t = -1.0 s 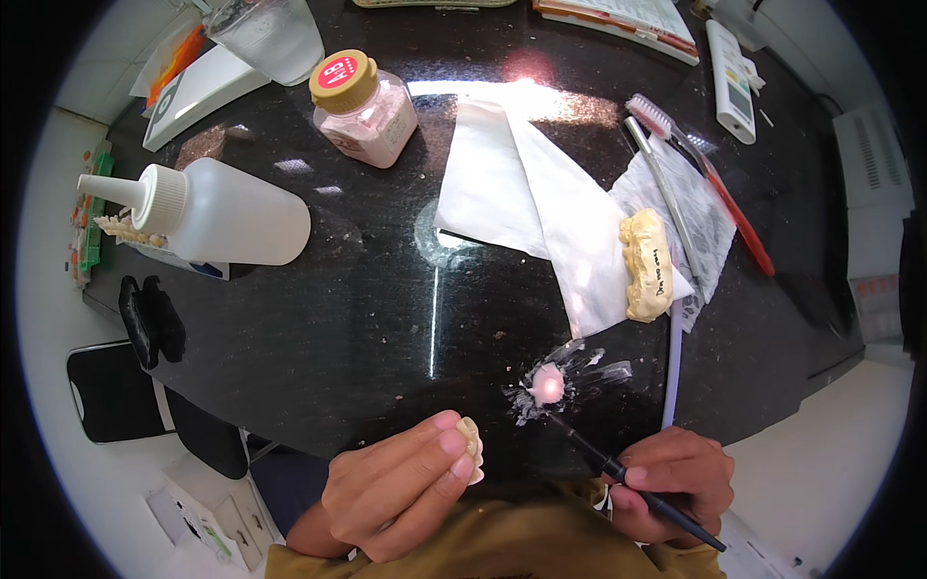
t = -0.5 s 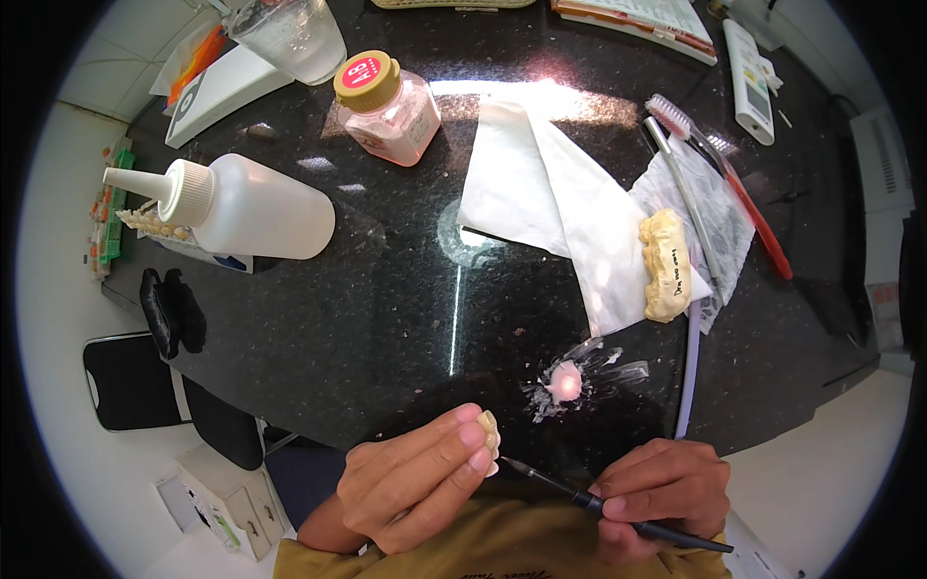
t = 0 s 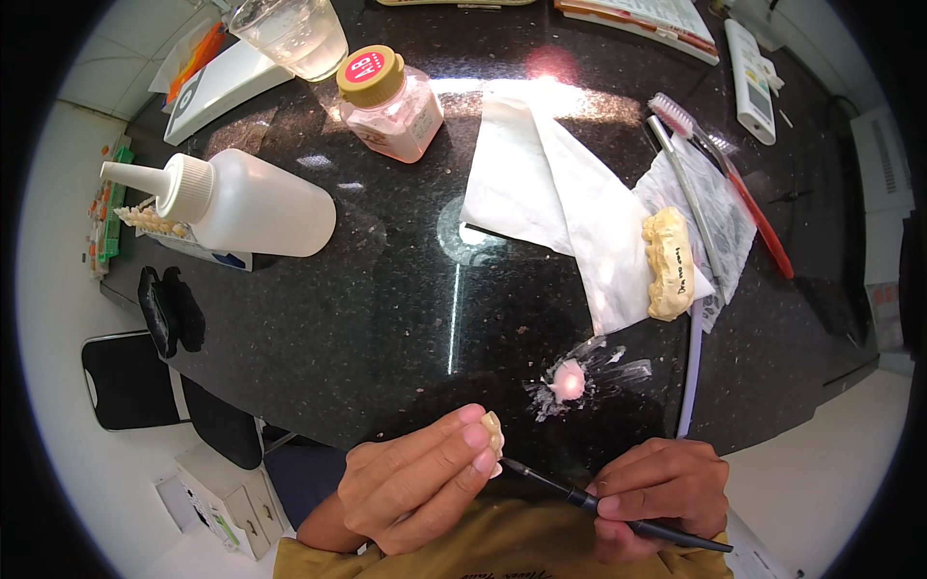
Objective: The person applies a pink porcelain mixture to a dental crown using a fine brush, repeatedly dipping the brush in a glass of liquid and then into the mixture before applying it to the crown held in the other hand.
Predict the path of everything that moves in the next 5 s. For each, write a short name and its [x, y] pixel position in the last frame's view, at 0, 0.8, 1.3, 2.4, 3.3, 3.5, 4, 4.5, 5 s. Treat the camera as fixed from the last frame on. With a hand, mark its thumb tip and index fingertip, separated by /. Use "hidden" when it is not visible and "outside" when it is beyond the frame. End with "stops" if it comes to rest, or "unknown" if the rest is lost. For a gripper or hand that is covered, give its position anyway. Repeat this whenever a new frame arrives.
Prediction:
black fine-tipped brush: [614, 512] [614, 513] [649, 479] [632, 503] [614, 512] [612, 511] [611, 510] [665, 481] [646, 477]
right hand: [579, 519]/[605, 503] [581, 518]/[605, 504] [616, 478]/[650, 462] [599, 513]/[624, 502] [575, 520]/[605, 504] [577, 519]/[603, 506] [574, 519]/[603, 503] [616, 472]/[651, 455] [600, 465]/[630, 448]

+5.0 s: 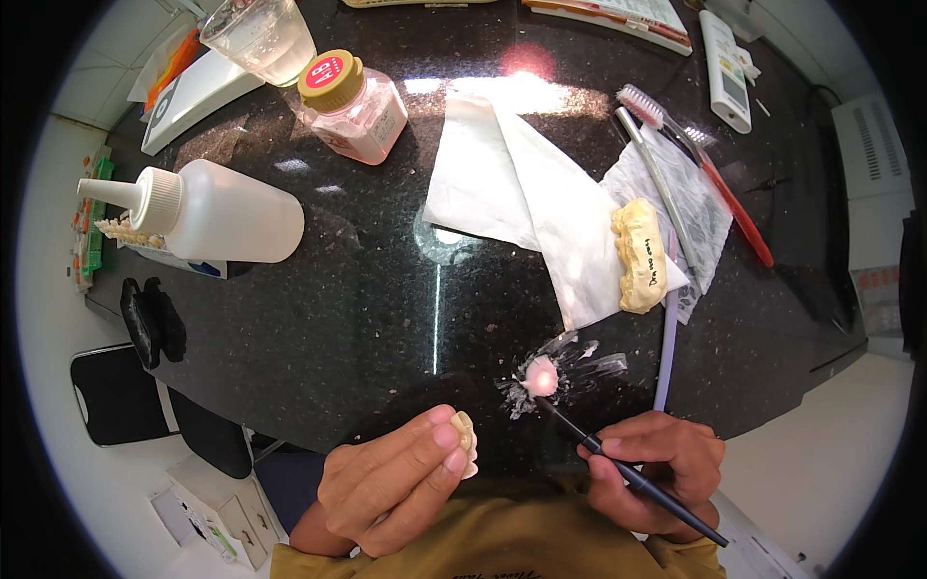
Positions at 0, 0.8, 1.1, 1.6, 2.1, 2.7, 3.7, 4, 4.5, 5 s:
black fine-tipped brush: [629, 472] [623, 490] [603, 506] [598, 506] [597, 508] [599, 511] [600, 505] [600, 505] [606, 502] [644, 481]
small dental model with crown: [465, 441] [469, 441] [469, 440] [471, 440] [471, 441] [472, 443] [471, 443] [471, 443] [470, 444] [458, 470]
left hand: [465, 444]/[460, 447] [467, 446]/[462, 447] [467, 446]/[465, 445] [471, 450]/[467, 448] [471, 453]/[466, 449] [470, 457]/[465, 451] [467, 450]/[465, 450] [468, 452]/[467, 450] [469, 451]/[465, 449] [460, 462]/[448, 478]
right hand: [580, 461]/[609, 443] [591, 501]/[610, 485] [569, 516]/[594, 499] [558, 515]/[583, 495] [557, 515]/[585, 496] [557, 516]/[582, 499] [559, 512]/[584, 494] [558, 511]/[584, 493] [569, 510]/[595, 492] [605, 494]/[645, 471]

